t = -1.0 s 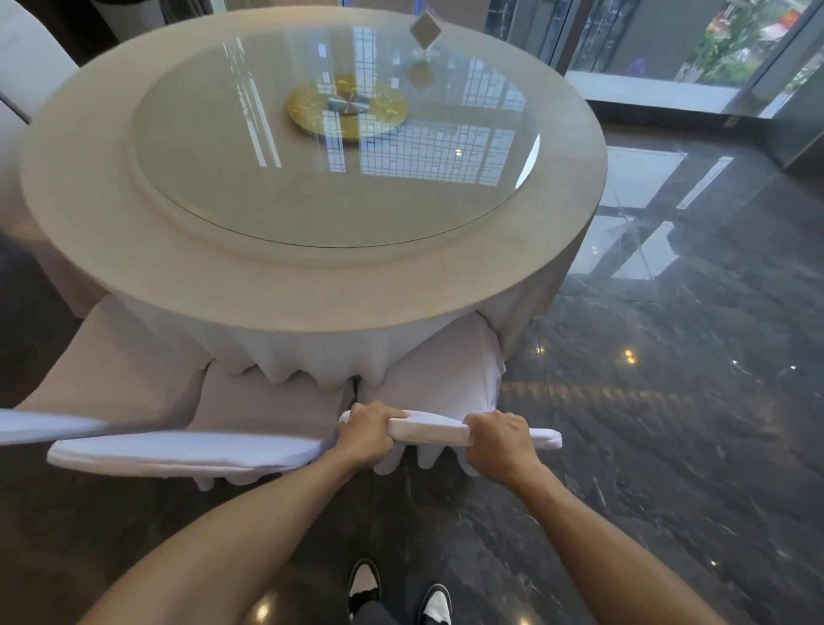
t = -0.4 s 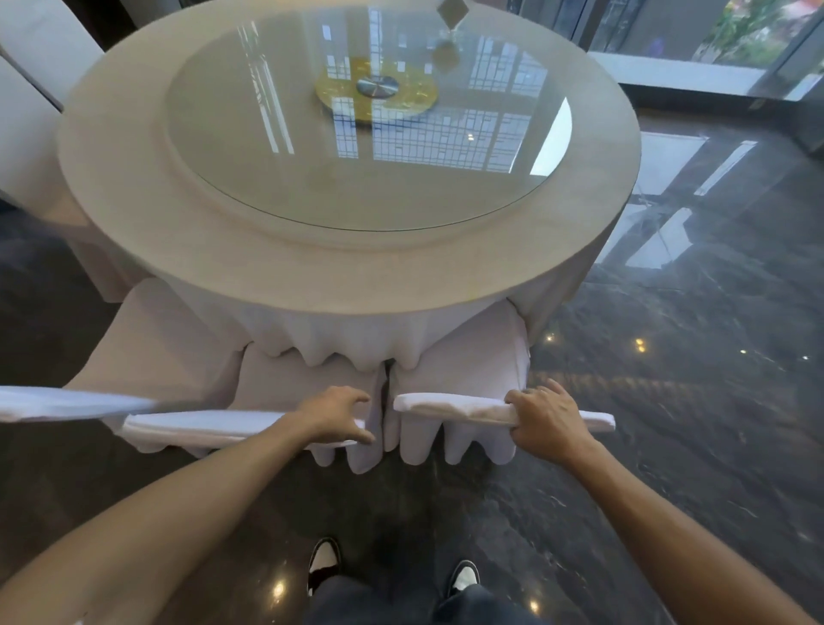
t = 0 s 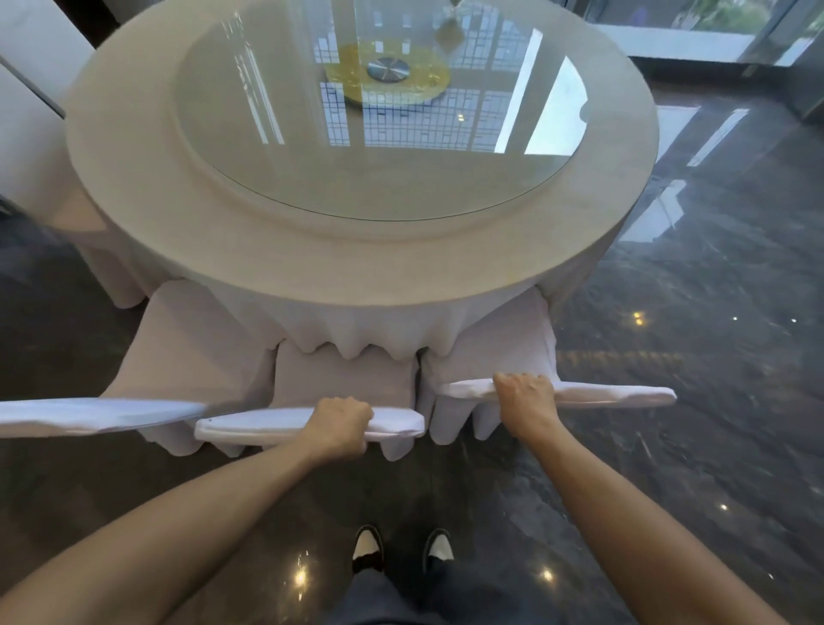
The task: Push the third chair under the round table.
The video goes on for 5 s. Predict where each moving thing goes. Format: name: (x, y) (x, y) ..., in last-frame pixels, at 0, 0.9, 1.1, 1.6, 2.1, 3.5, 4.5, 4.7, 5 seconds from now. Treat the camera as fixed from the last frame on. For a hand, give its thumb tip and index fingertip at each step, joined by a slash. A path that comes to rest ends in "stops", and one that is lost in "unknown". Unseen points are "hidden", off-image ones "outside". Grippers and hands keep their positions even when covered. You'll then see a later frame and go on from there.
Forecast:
white covered banquet chair: (496, 361) (507, 376) (508, 380) (507, 379) (509, 378) (458, 379) stops
white covered banquet chair: (337, 387) (339, 385) (342, 384) (343, 382) (344, 382) (357, 386) stops
left hand: (355, 439)/(358, 431) (359, 434)/(367, 419) (365, 430)/(373, 417) (365, 427)/(374, 416) (366, 430)/(375, 417) (21, 445)/(40, 418) (15, 433)/(36, 421) (11, 439)/(36, 422) outside/(31, 415)
right hand: (512, 411)/(503, 393) (535, 429)/(536, 425) (543, 435)/(540, 430) (538, 435)/(532, 427) (475, 438)/(481, 419) (101, 426)/(121, 374) (92, 436)/(91, 426) (98, 441)/(96, 427) (90, 437)/(93, 430)

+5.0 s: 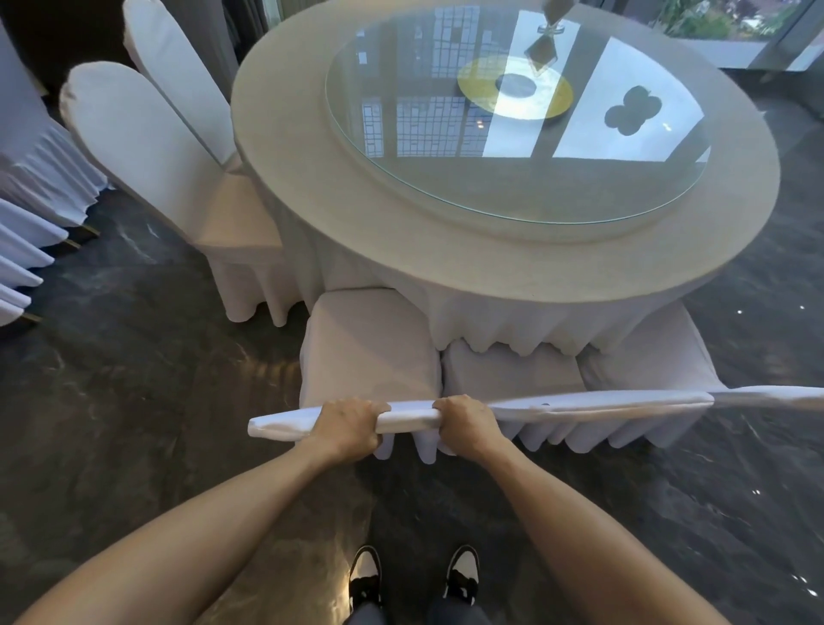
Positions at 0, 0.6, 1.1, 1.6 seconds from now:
left hand: (380, 428)/(389, 412) (363, 424)/(378, 408) (368, 426)/(382, 401) (379, 431)/(377, 417)

